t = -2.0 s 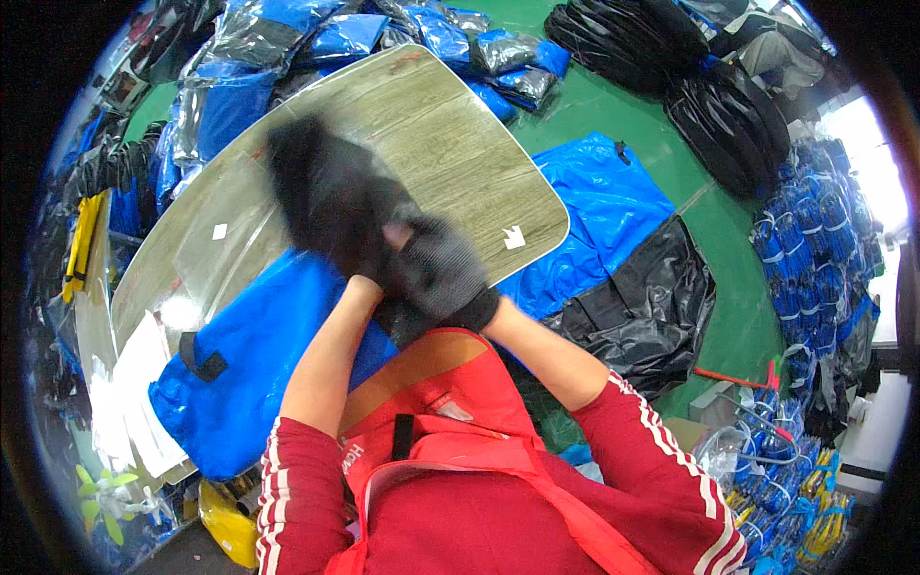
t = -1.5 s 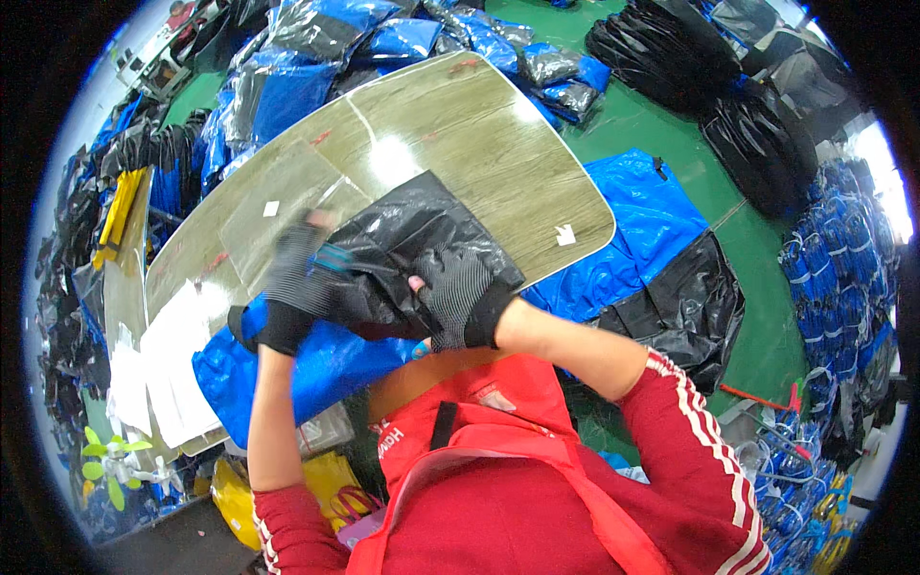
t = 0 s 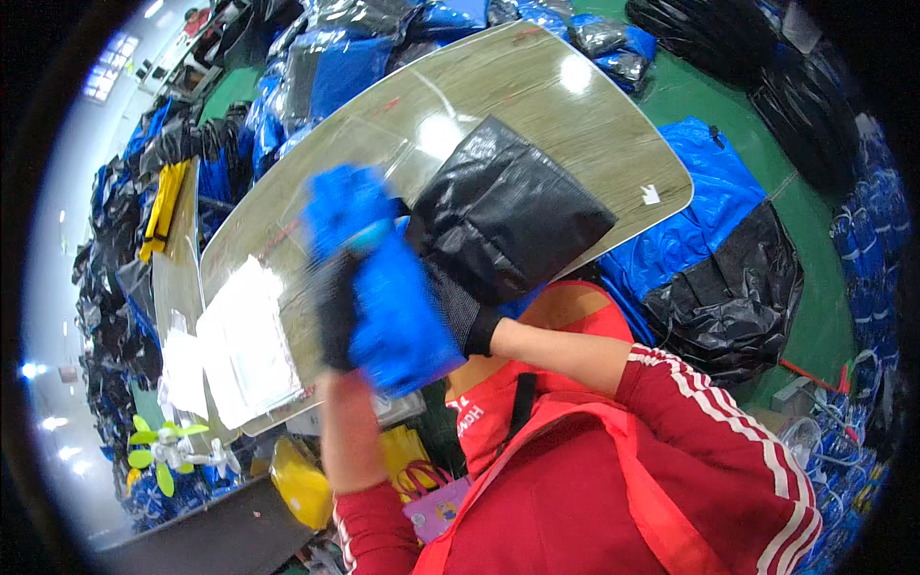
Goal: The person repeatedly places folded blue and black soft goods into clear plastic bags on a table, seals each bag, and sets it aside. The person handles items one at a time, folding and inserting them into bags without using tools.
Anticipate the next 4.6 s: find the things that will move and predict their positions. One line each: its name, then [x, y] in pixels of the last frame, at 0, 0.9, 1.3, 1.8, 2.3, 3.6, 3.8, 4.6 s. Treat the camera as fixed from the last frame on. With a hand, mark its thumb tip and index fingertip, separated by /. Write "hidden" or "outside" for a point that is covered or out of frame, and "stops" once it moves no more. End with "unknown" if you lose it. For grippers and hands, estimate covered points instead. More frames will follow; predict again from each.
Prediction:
blue and black tarp bag: [438, 259] [502, 233] [502, 231] [577, 146] [590, 225] [520, 312] [493, 350] [492, 351]
clear plastic packaging bag: [338, 165] [338, 165] [338, 165] [338, 165] [370, 220] [389, 226] [403, 238] [402, 220]
left hand: [351, 244]/[354, 221] [485, 195]/[471, 158] [508, 159]/[501, 139] [492, 204]/[496, 182] [445, 266]/[433, 237] [440, 255]/[436, 246] [433, 302]/[428, 283] [414, 313]/[395, 296]
right hand: [418, 301]/[411, 278] [525, 249]/[541, 178] [554, 287]/[545, 221] [652, 198]/[641, 202] [656, 245]/[640, 219] [582, 305]/[574, 296] [562, 223]/[541, 233] [513, 257]/[523, 256]

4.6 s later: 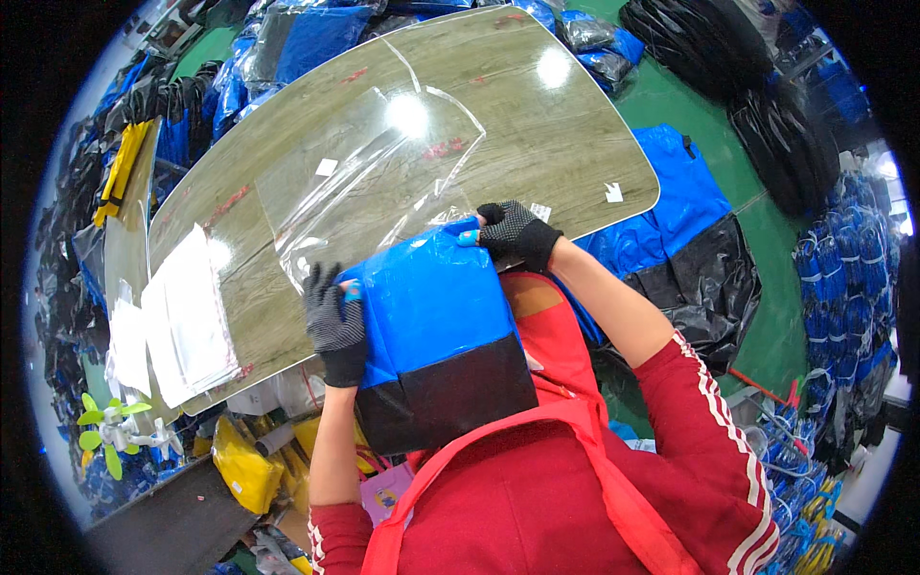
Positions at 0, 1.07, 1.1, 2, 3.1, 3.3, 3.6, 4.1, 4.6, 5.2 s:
blue and black tarp bag: [434, 338] [468, 336] [470, 336] [467, 333] [469, 339] [481, 325] [479, 333] [476, 332] [468, 334] [464, 311]
clear plastic packaging bag: [352, 194] [444, 215] [443, 210] [435, 244] [460, 283] [467, 276] [455, 278] [458, 285] [459, 312] [467, 303]
left hand: [355, 292]/[338, 274] [408, 377]/[398, 354] [401, 376]/[397, 357] [366, 351]/[366, 340] [420, 383]/[422, 357] [435, 390]/[425, 349] [395, 359]/[391, 336] [415, 369]/[406, 343] [386, 340]/[384, 319] [438, 400]/[431, 387]
right hand: [464, 242]/[474, 242] [533, 326]/[536, 325] [536, 322]/[545, 329] [543, 307]/[525, 286] [538, 383]/[540, 368] [543, 312]/[527, 295] [543, 311]/[535, 262] [534, 306]/[520, 291] [518, 305]/[519, 288] [554, 367]/[561, 338]

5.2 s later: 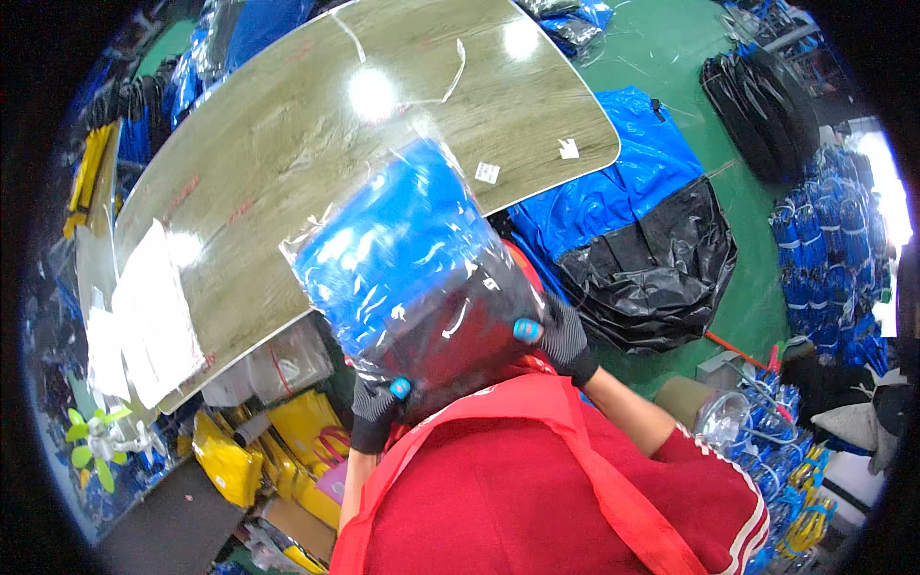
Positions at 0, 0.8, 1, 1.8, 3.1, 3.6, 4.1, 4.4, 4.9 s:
blue and black tarp bag: [417, 280] [308, 172] [397, 93] [311, 140] [419, 271] [420, 275] [418, 276] [417, 277] [406, 267]
clear plastic packaging bag: [411, 270] [298, 169] [378, 89] [311, 144] [406, 240] [406, 250] [409, 251] [407, 254] [397, 241]
left hand: [396, 375]/[389, 361] [502, 269]/[495, 194] [258, 187]/[240, 177] [285, 185]/[218, 130] [218, 164]/[247, 156] [279, 173]/[289, 163] [259, 165]/[291, 159] [286, 187]/[290, 171] [253, 207]/[268, 192]
right hand: [513, 333]/[521, 303] [425, 224]/[419, 175] [533, 121]/[517, 96] [389, 167]/[424, 63] [422, 73]/[434, 66] [306, 158]/[301, 151] [318, 120]/[292, 108] [302, 167]/[296, 148] [432, 86]/[436, 88]

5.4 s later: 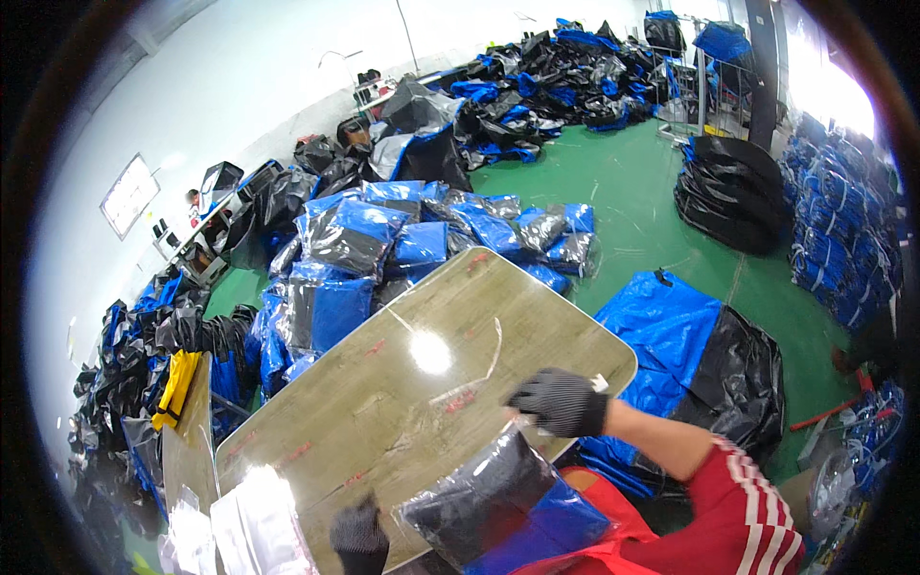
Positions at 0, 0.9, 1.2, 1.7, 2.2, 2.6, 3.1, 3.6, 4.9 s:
blue and black tarp bag: [500, 515] [368, 195] hidden hidden hidden hidden hidden hidden hidden
clear plastic packaging bag: [496, 509] [368, 195] hidden hidden hidden hidden hidden hidden hidden
blue and black tarp bag: [693, 374] [679, 391] [677, 383] [682, 353] [545, 416] [530, 453] [540, 417] [467, 451] [503, 446]
left hand: [373, 518]/[372, 500] [369, 365]/[357, 350] [419, 476]/[413, 468] [426, 485]/[432, 478] [354, 488]/[356, 472] [377, 534]/[362, 513] [413, 436]/[391, 426] [291, 479]/[290, 479] [487, 442]/[472, 412]
right hand: [531, 422]/[512, 413] [590, 458]/[597, 434] [610, 431]/[615, 431] [663, 312]/[658, 314] outside [656, 321]/[663, 296] [715, 322]/[719, 312] [577, 256]/[591, 255] [657, 341]/[662, 348]

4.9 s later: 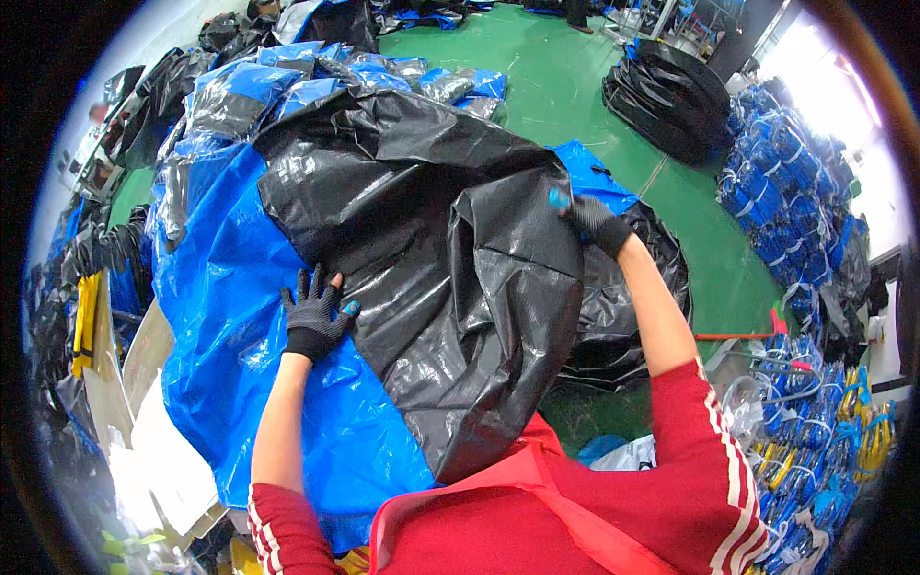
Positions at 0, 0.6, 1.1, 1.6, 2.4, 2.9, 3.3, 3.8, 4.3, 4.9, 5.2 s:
blue and black tarp bag: [367, 309] [363, 301] [334, 285] [332, 345] [316, 326] [335, 310] [345, 312] [301, 276] [308, 308] [306, 302] [288, 272]
left hand: [354, 306]/[338, 273] [408, 258]/[390, 216] [418, 263]/[406, 225] [279, 522]/[263, 521] [452, 403]/[456, 354] [313, 326]/[288, 291] [297, 317]/[280, 284] [325, 279]/[303, 245] [337, 317]/[313, 280] [276, 396]/[260, 379] [233, 352]/[207, 340]
right hand: [546, 201]/[554, 212] [460, 134]/[487, 96] [370, 163]/[356, 131] [411, 209]/[402, 166] [307, 235]/[299, 203] [308, 274]/[306, 260] [454, 270]/[453, 252] [212, 134]/[196, 120] [425, 292]/[390, 280] [435, 238]/[402, 245] [430, 156]/[408, 147]

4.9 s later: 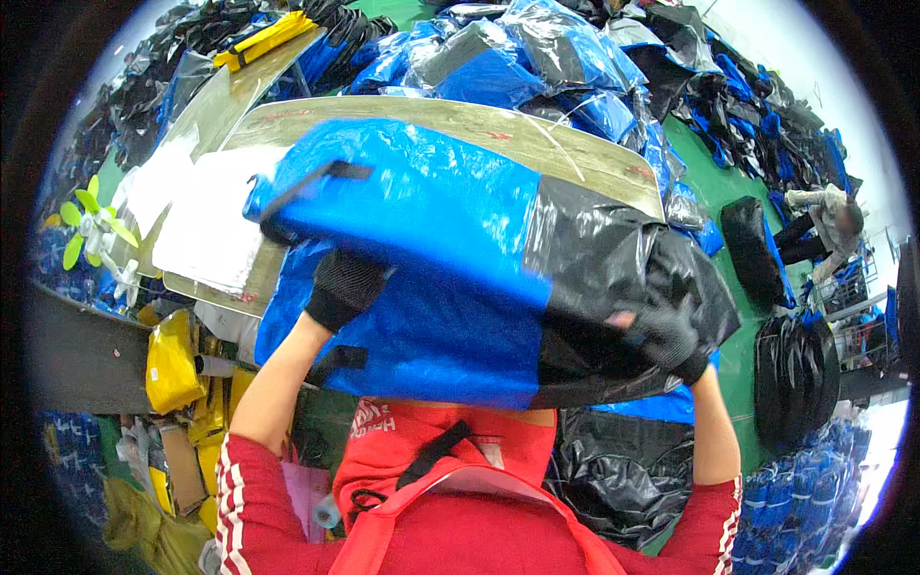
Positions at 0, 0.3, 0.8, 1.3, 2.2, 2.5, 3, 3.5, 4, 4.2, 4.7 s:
blue and black tarp bag: [496, 266] [510, 231] [497, 278] [510, 296] [518, 303] [517, 310] [481, 326] [505, 326] [480, 315] [473, 321] [433, 304]
left hand: [374, 287]/[377, 259] [375, 213]/[366, 179] [275, 238]/[273, 214] [372, 356]/[384, 319] [491, 323]/[511, 284] [529, 315]/[544, 272] [545, 331]/[572, 293] [596, 355]/[612, 331] [550, 367]/[576, 344] [463, 350]/[484, 330] [219, 347]/[212, 329]
right hand: [630, 341]/[610, 322] [689, 293]/[685, 270] [621, 377]/[606, 352] [616, 277]/[635, 242] [678, 277]/[692, 264] [663, 309]/[658, 317] [593, 393]/[593, 372] [634, 357]/[632, 316] [575, 292]/[581, 283] [568, 286]/[570, 270] [575, 275]/[592, 278]

